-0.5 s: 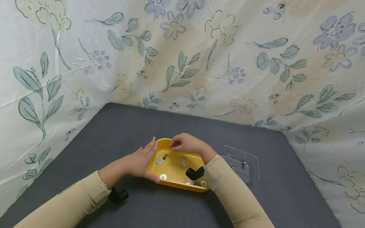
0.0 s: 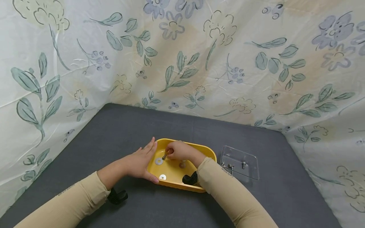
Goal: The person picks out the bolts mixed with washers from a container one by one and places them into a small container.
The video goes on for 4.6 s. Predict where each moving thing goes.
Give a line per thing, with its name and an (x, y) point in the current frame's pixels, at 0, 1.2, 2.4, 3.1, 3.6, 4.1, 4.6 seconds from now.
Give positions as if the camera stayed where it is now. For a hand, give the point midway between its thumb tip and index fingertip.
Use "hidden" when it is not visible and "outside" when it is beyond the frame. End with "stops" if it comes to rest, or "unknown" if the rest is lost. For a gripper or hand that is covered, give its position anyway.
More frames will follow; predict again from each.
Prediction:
small metal bolt: (164, 157) (164, 156) (186, 144) (222, 140) (236, 150) (239, 153) (238, 155)
right hand: (167, 156) (166, 161) (187, 146) (223, 143) (237, 153) (240, 155) (240, 157)

